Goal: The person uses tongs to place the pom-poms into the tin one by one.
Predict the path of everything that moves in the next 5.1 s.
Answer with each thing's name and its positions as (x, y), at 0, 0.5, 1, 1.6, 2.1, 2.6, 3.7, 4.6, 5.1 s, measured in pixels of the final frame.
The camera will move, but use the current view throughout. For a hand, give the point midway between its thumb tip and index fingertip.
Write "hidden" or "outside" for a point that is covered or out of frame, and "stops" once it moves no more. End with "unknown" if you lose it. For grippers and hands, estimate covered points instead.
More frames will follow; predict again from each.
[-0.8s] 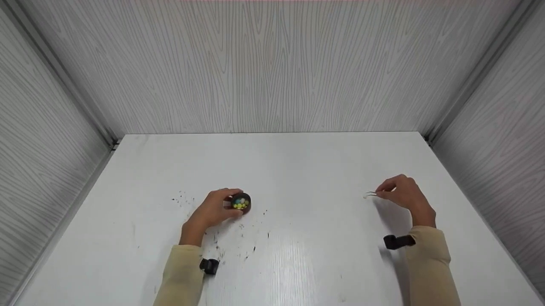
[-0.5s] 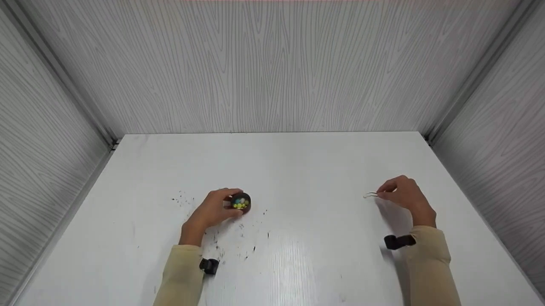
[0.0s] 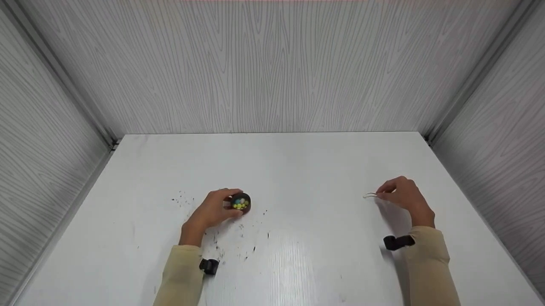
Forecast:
metal tweezers: (377, 195) (375, 194) (372, 192) (364, 190) (358, 189) (349, 189) (281, 189) (260, 195) (261, 193)
small white pom-pom: (364, 196) (362, 196) (359, 195) (350, 192) (345, 191) (335, 191) (269, 196) (248, 201) (245, 203)
right hand: (375, 190) (372, 189) (369, 188) (360, 186) (354, 185) (344, 185) (277, 186) (253, 190) (255, 189)

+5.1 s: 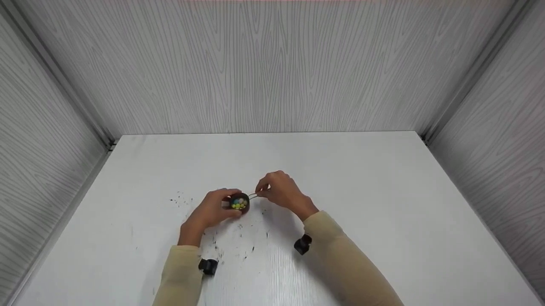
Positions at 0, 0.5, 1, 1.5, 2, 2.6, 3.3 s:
metal tweezers: (260, 193) (278, 187) (312, 178) (342, 177) (364, 176) (382, 180) (394, 190)
right hand: (254, 189) (273, 183) (309, 175) (338, 175) (360, 174) (378, 178) (392, 187)

